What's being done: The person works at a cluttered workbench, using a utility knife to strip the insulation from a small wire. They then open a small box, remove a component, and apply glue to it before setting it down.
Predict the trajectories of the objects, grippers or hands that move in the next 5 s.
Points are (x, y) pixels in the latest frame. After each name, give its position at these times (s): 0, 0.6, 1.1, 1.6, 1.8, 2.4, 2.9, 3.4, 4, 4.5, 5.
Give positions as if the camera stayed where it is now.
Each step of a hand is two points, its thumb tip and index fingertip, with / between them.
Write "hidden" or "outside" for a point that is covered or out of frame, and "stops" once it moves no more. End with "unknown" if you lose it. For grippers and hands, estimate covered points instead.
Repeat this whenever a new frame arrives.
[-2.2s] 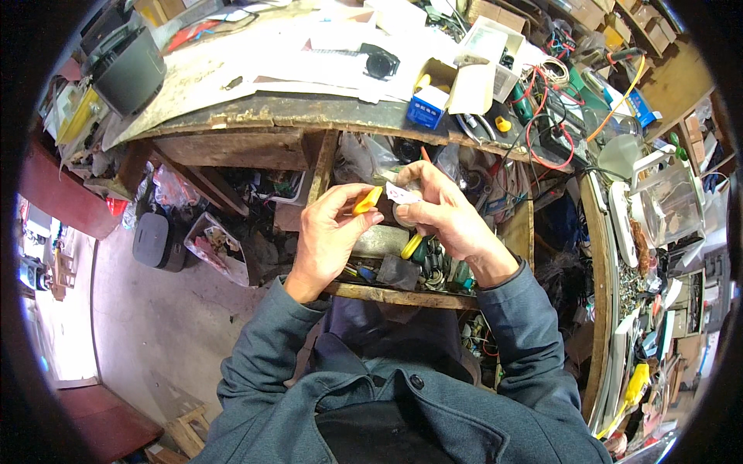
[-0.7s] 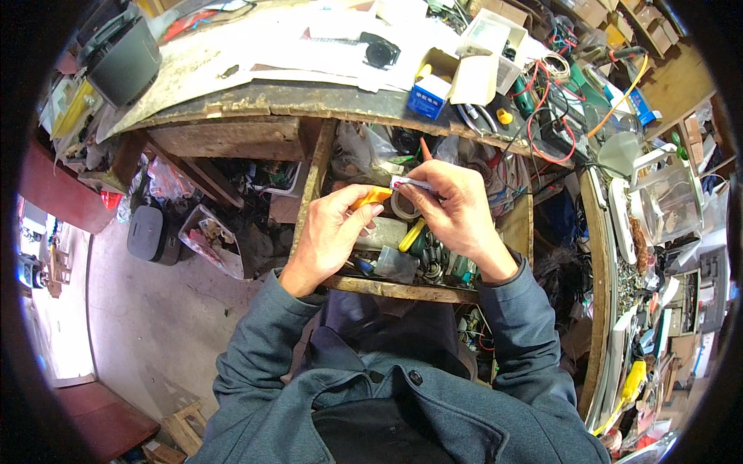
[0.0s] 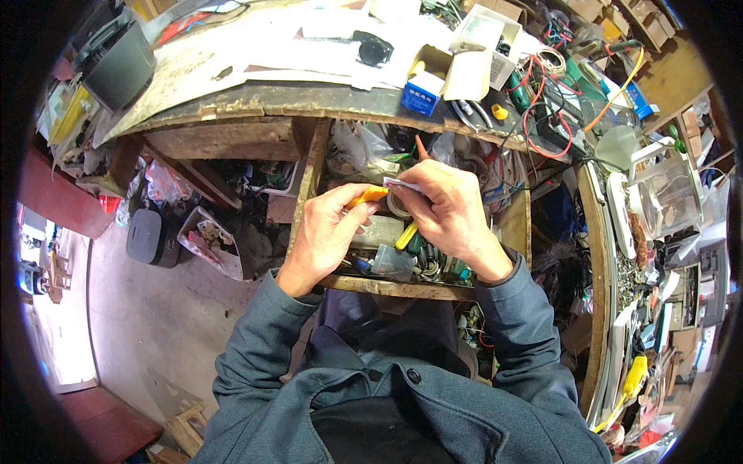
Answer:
small yellow plastic piece: (370, 195) (370, 194) (369, 195) (364, 189) (364, 189) (367, 191) (365, 194) (358, 203) (370, 189) (358, 186) (360, 187)
small folded white sandpaper: (402, 184) (397, 187) (395, 188) (395, 181) (395, 182) (389, 186) (398, 177) (393, 185) (395, 187) (386, 190) (387, 191)
left hand: (372, 205)/(377, 192) (372, 205)/(377, 192) (370, 205)/(374, 189) (365, 199)/(367, 182) (364, 198)/(368, 181) (364, 201)/(369, 182) (364, 196)/(378, 194) (347, 184)/(373, 200) (364, 195)/(374, 182) (358, 199)/(354, 178) (363, 200)/(361, 175)
right hand: (399, 190)/(404, 183) (398, 192)/(402, 186) (396, 194)/(398, 188) (396, 190)/(402, 181) (396, 189)/(403, 183) (402, 192)/(401, 187) (397, 187)/(399, 178) (395, 185)/(389, 183) (395, 187)/(396, 189) (388, 187)/(388, 202) (389, 184)/(388, 199)

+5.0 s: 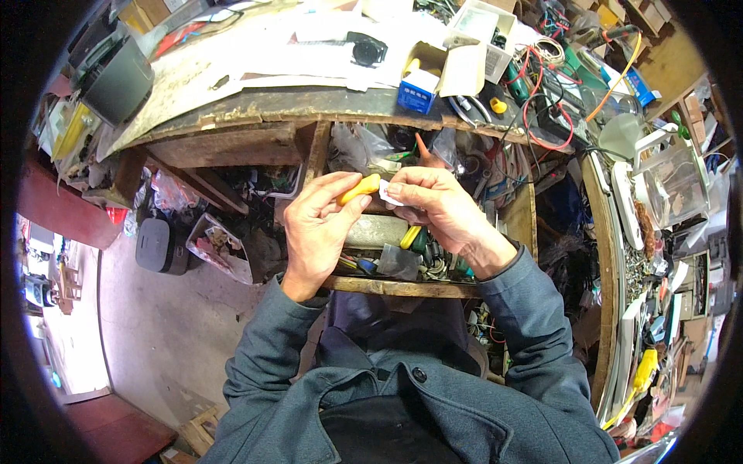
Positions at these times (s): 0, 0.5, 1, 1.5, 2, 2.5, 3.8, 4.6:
right hand: (390, 185)/(389, 199) (388, 192)/(387, 201) (387, 195)/(386, 204) (388, 190)/(388, 203) (381, 199)/(381, 213) (383, 196)/(383, 209) (391, 195)/(390, 205) (392, 191)/(393, 202)

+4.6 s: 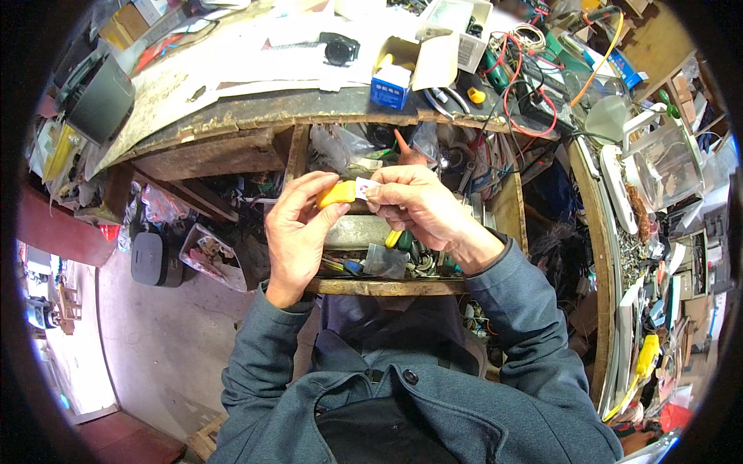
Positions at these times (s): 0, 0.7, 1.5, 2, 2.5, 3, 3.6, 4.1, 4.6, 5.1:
small folded white sandpaper: (366, 189) (368, 186) (372, 175) (366, 178) (361, 188) (364, 195) (365, 194) (365, 196) (365, 191) (363, 190)
right hand: (371, 190)/(372, 201) (371, 187)/(372, 200) (372, 175)/(362, 185) (368, 173)/(363, 187) (366, 180)/(364, 199) (365, 188)/(361, 205) (368, 190)/(364, 203) (367, 194)/(364, 207) (366, 190)/(364, 206) (365, 188)/(364, 203)

